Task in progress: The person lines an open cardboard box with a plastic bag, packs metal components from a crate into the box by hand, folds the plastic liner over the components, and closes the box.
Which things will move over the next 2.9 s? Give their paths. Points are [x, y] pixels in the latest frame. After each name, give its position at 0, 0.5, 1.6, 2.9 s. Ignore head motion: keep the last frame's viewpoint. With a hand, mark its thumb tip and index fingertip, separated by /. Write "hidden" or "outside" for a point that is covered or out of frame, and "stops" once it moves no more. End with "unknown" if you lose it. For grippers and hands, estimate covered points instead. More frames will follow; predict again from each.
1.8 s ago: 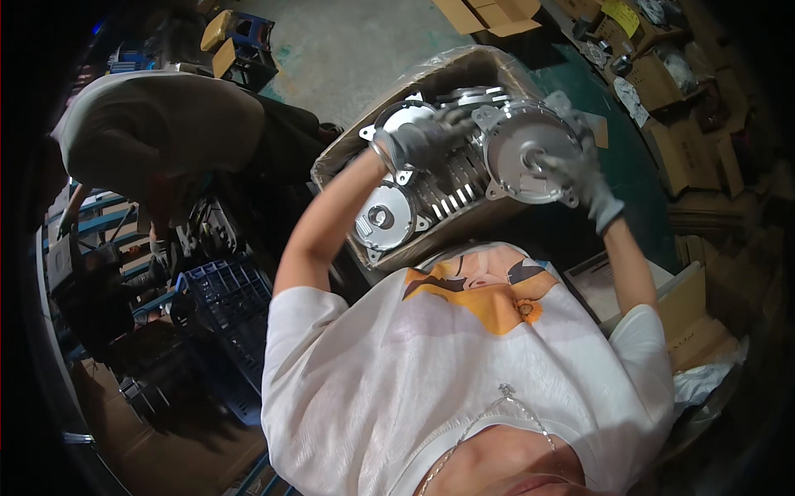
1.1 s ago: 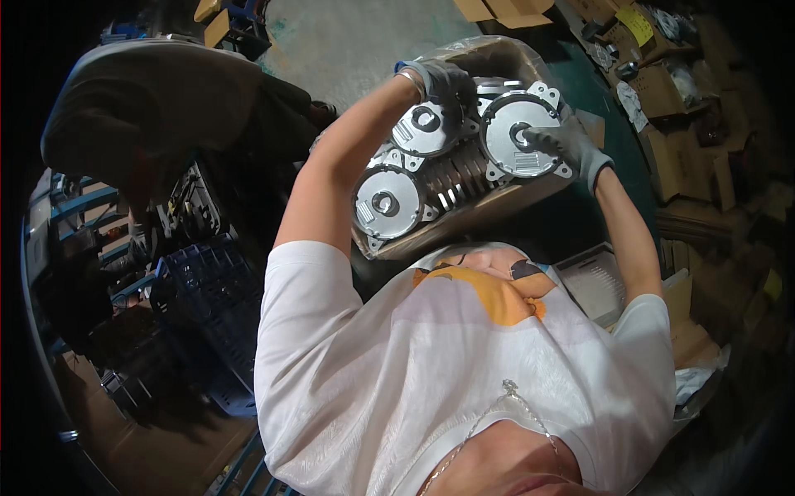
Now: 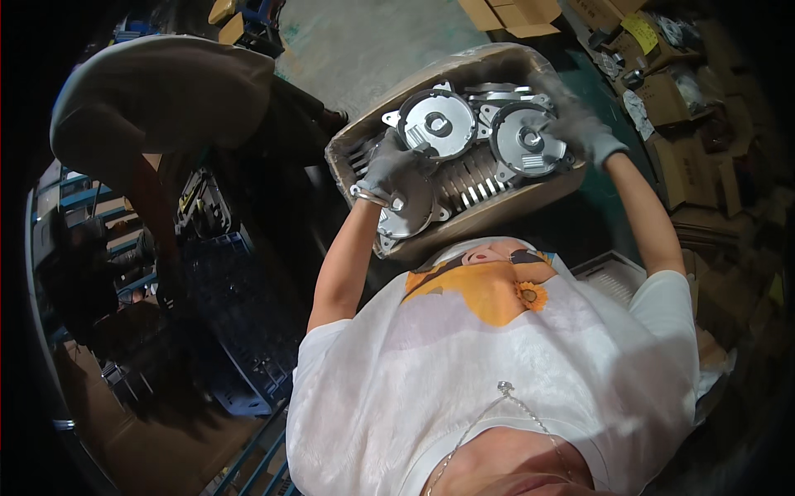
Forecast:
left hand: [427, 147]/[417, 128] [440, 153]/[427, 131] [540, 195]/[511, 168] [425, 424]/[419, 426]
right hand: [529, 116]/[540, 72] [504, 118]/[505, 93] [510, 100]/[511, 93] [405, 311]/[383, 309]

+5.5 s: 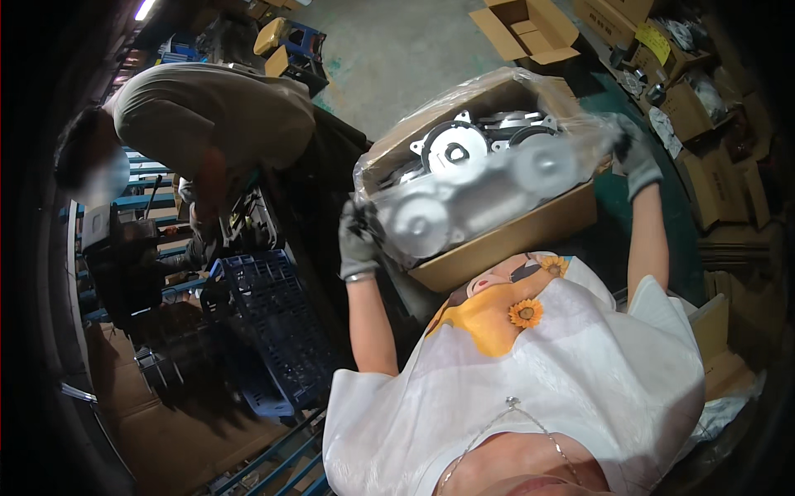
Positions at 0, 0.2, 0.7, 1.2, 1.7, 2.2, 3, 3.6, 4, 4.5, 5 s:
brown cardboard box: [478, 188] [478, 188] [486, 172] [473, 179] [473, 179] [473, 179] [479, 161] [485, 174] [485, 192] [493, 202] [479, 180]
left hand: [354, 204]/[366, 199] [318, 181]/[332, 176] [364, 150]/[364, 134] [421, 248]/[420, 235] [416, 246]/[415, 234] [402, 226]/[401, 242] [435, 264]/[435, 247] [392, 146]/[363, 93] [424, 179]/[411, 152] [441, 193]/[429, 173] [438, 190]/[434, 172]
right hand: [629, 131]/[618, 128] [611, 100]/[603, 93] [466, 239]/[443, 198] [453, 229]/[430, 200] [529, 71]/[525, 68] [571, 159]/[568, 138] [514, 122]/[521, 79] [579, 162]/[573, 154] [553, 178]/[554, 165] [611, 216]/[607, 201] [544, 132]/[560, 118]

